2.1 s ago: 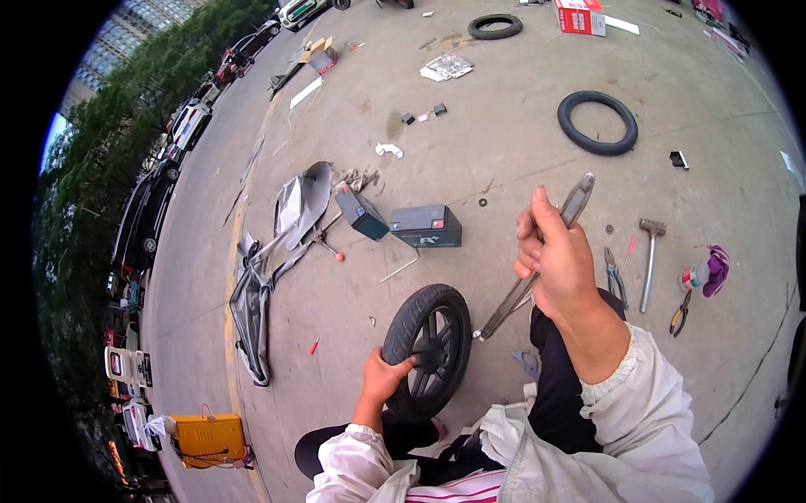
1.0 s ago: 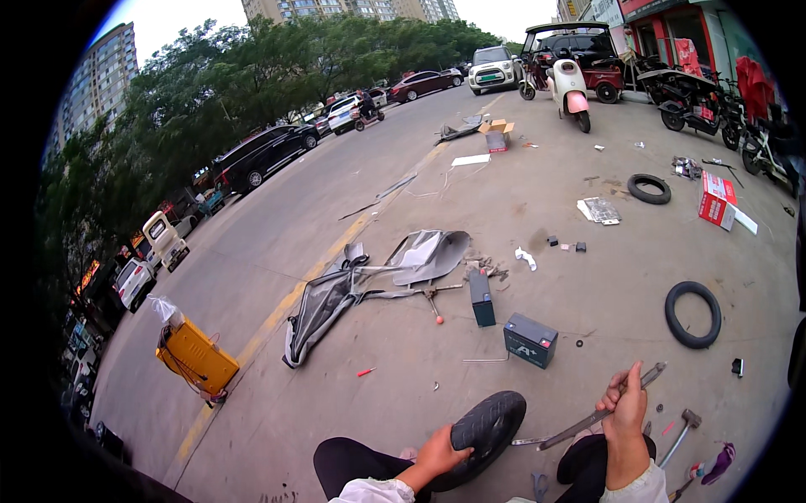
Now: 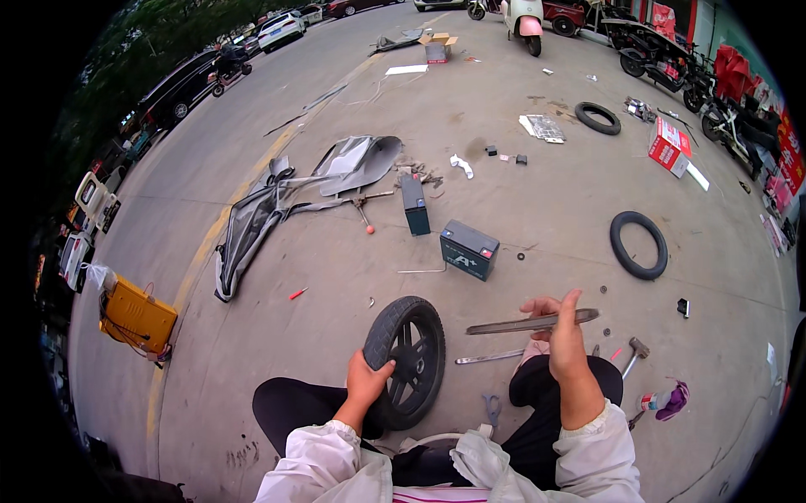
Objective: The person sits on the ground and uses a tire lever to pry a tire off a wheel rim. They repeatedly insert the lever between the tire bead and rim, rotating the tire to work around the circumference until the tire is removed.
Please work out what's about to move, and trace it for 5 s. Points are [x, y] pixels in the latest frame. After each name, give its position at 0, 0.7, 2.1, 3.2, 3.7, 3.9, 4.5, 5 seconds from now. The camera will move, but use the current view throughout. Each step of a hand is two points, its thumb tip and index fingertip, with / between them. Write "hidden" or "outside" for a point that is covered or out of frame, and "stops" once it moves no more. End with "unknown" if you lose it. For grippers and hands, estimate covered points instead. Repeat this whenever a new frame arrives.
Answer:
black spoked wheel with tire: [404, 362] [403, 360] [403, 361] [409, 362] [415, 360] [421, 360] [437, 343] [428, 357]
flat steel tire lever: [533, 323] [523, 283] [438, 382] [426, 387] [461, 380] [477, 376] [428, 350] [392, 329]
left hand: [393, 362]/[374, 353] [391, 361]/[371, 352] [386, 363]/[366, 351] [388, 372]/[367, 353] [402, 369]/[381, 347] [414, 374]/[391, 342] [424, 358]/[412, 335] [417, 362]/[403, 357]
right hand: [567, 290]/[529, 312] [532, 335]/[509, 321] [442, 386]/[448, 393] [420, 385]/[427, 392] [445, 381]/[465, 386] [470, 384]/[483, 382] [402, 361]/[408, 355] [586, 242]/[591, 231]

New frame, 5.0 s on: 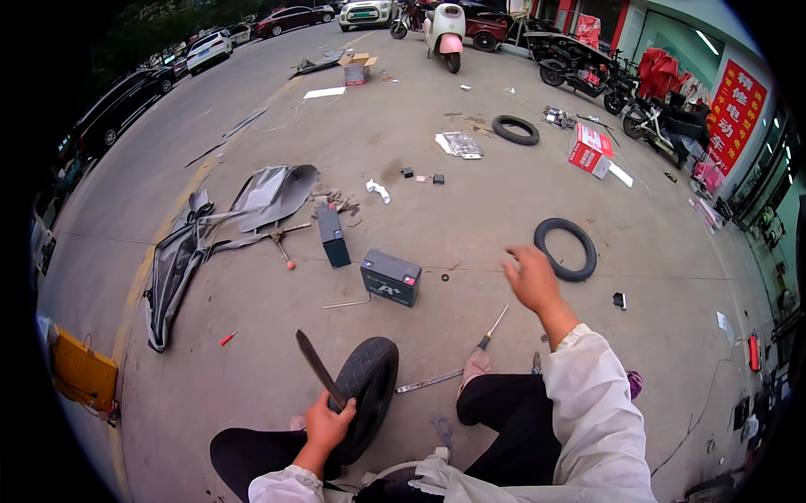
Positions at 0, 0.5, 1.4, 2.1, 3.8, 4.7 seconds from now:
flat steel tire lever: [322, 372] [281, 394] [290, 382] [367, 341] [403, 368] [440, 386]
gray forked metal clamp tool: [442, 429] [442, 429] [430, 420] [365, 402] hidden [352, 411]
left hand: [354, 403]/[338, 399] [342, 401]/[327, 391] [341, 390]/[326, 386] [360, 391]/[337, 382] [382, 411]/[350, 401] [361, 408]/[331, 380]
right hand: [507, 263]/[511, 251] [526, 302]/[530, 304] [431, 434]/[437, 422] [376, 403]/[378, 394] [372, 403]/[373, 395] [405, 413]/[410, 415]

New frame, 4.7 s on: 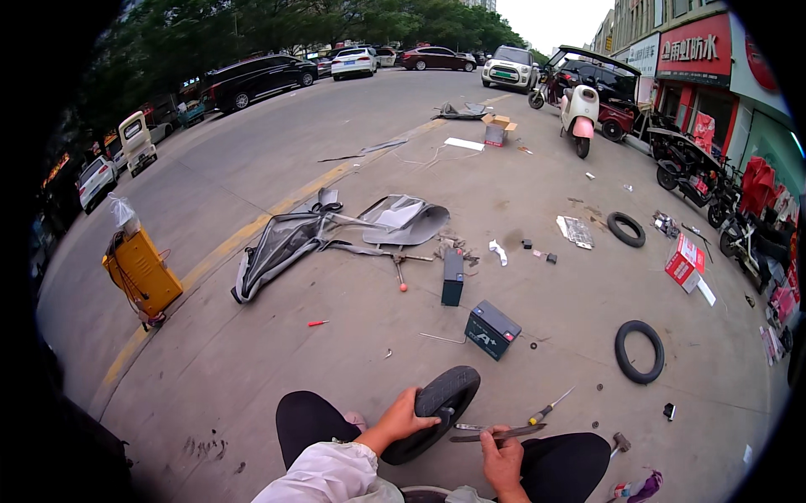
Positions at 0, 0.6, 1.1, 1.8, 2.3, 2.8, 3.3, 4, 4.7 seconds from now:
black spoked wheel with tire: [435, 412] [439, 412] [445, 408] [450, 409] [459, 400] [464, 398] [461, 397] [455, 401] [445, 407]
flat steel tire lever: [497, 434] [494, 431] [491, 430] [491, 430] [491, 430] [492, 434] [494, 432] [534, 390] [480, 456]
gray forked metal clamp tool: [446, 415] [451, 418] [454, 417] [457, 415] [466, 406] [470, 406] [466, 407] [467, 401] [455, 405]
right hand: [483, 433]/[486, 436] [439, 455]/[443, 458] [437, 462]/[445, 465] [451, 456]/[456, 460] [462, 448]/[465, 452] [471, 436]/[475, 444] [473, 434]/[473, 437] [501, 402]/[499, 399] [482, 447]/[484, 448]

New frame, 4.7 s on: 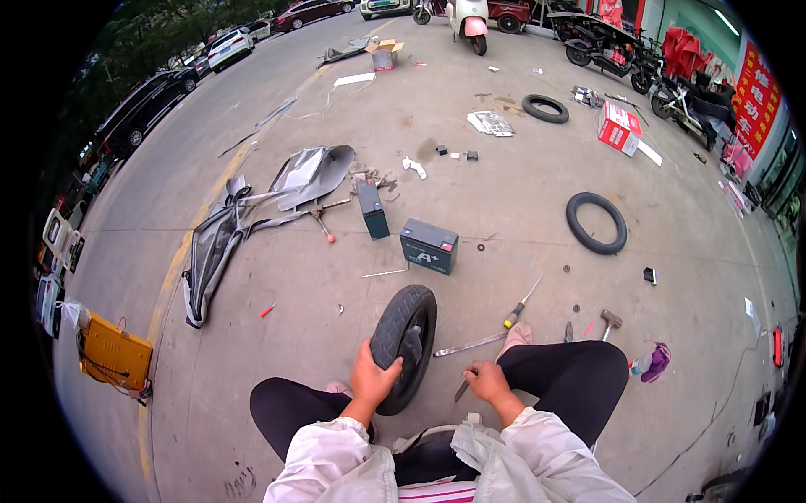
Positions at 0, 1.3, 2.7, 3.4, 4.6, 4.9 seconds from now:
black spoked wheel with tire: [403, 346] [401, 354] [401, 354] [395, 350] [406, 331] [404, 325]
flat steel tire lever: [467, 381] [428, 375] [419, 371] [426, 380] [421, 416] [421, 407]
gray forked metal clamp tool: [412, 340] [405, 361] [401, 366] [399, 358] [416, 325] [412, 304]
left hand: [399, 361]/[370, 338] [388, 388]/[362, 355] [385, 393]/[358, 361] [378, 376]/[352, 348] [385, 339]/[355, 323] [390, 356]/[360, 338]
right hand: [462, 373]/[466, 371] [443, 375]/[444, 372] [421, 378]/[424, 377] [440, 381]/[441, 382] [431, 437]/[434, 435] [430, 428]/[434, 427]

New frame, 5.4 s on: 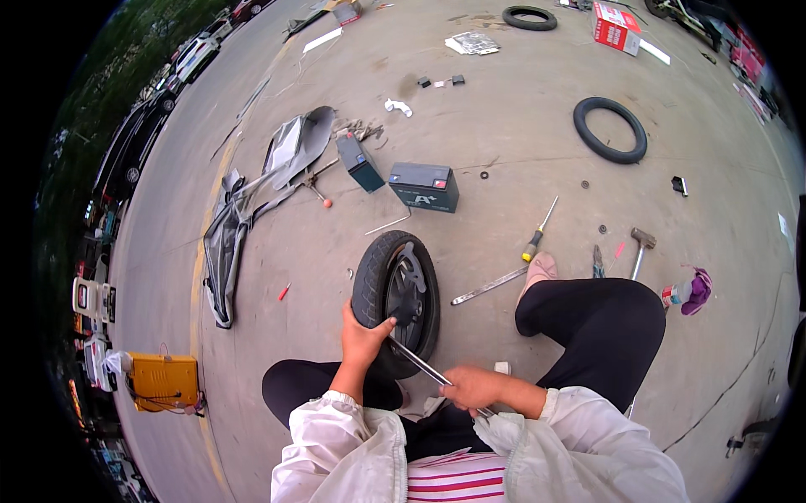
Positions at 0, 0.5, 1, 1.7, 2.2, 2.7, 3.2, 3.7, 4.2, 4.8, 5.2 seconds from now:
black spoked wheel with tire: [397, 303] [392, 300] [390, 300] [383, 301] [387, 305] [390, 308] [386, 303] [380, 302] [390, 303] [384, 295] [384, 287]
flat steel tire lever: [438, 376] [419, 378] [419, 366] [424, 359] [459, 315] [429, 303] [431, 334] [446, 326] [435, 313] [448, 362] [451, 362]
gray forked metal clamp tool: [412, 267] [409, 259] [406, 257] [387, 252] [395, 257] [401, 265] [395, 261] [380, 255] [403, 263] [395, 252] [386, 239]
left hand: [389, 319]/[354, 297] [374, 310]/[349, 294] [374, 307]/[348, 291] [361, 307]/[338, 296] [373, 317]/[346, 304] [385, 328]/[356, 315] [378, 316]/[350, 304] [361, 306]/[340, 302] [382, 324]/[353, 309] [367, 297]/[341, 290] [360, 272]/[339, 273]
right hand: [442, 388]/[454, 396] [425, 398]/[436, 401] [430, 394]/[433, 392] [432, 373]/[450, 382] [473, 322]/[475, 319] [430, 326]/[434, 324] [448, 329]/[452, 329] [463, 323]/[467, 323] [440, 326]/[444, 326] [460, 375]/[472, 373] [460, 375]/[473, 378]

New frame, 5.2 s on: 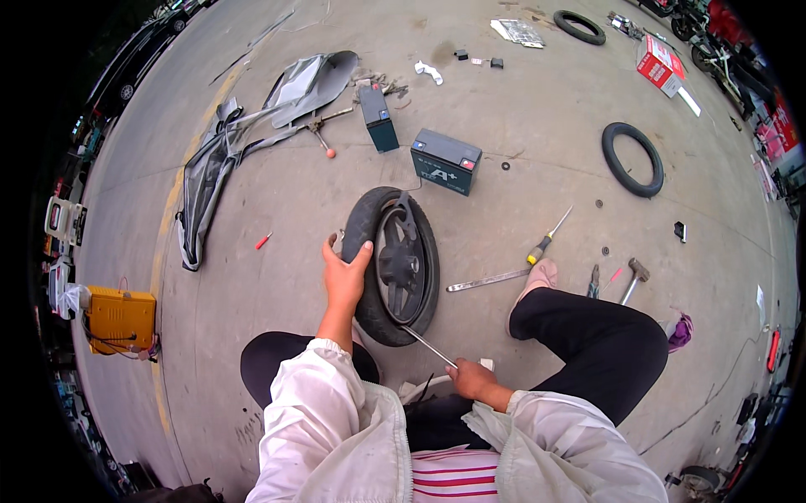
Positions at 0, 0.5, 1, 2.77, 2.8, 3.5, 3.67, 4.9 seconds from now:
black spoked wheel with tire: [390, 265] [402, 243] [393, 290] [390, 283] [389, 282] [372, 274] [375, 273] [381, 279]
flat steel tire lever: [438, 353] [435, 333] [435, 364] [433, 330] [434, 330] [418, 364] [428, 358] [424, 355]
gray forked metal clamp tool: [404, 213] [424, 204] [429, 255] [423, 250] [423, 249] [400, 252] [400, 253] [408, 282]
left hand: [370, 245]/[340, 238] [401, 286]/[368, 266] [380, 312]/[356, 298] [376, 303]/[351, 286] [375, 300]/[350, 284] [356, 265]/[333, 272] [358, 257]/[332, 267] [373, 283]/[351, 282]
right hand: [447, 369]/[457, 373] [441, 351]/[448, 356] [437, 378]/[449, 382] [445, 329]/[450, 329] [446, 330]/[452, 329] [433, 388]/[442, 392] [439, 378]/[449, 385] [444, 379]/[452, 381]

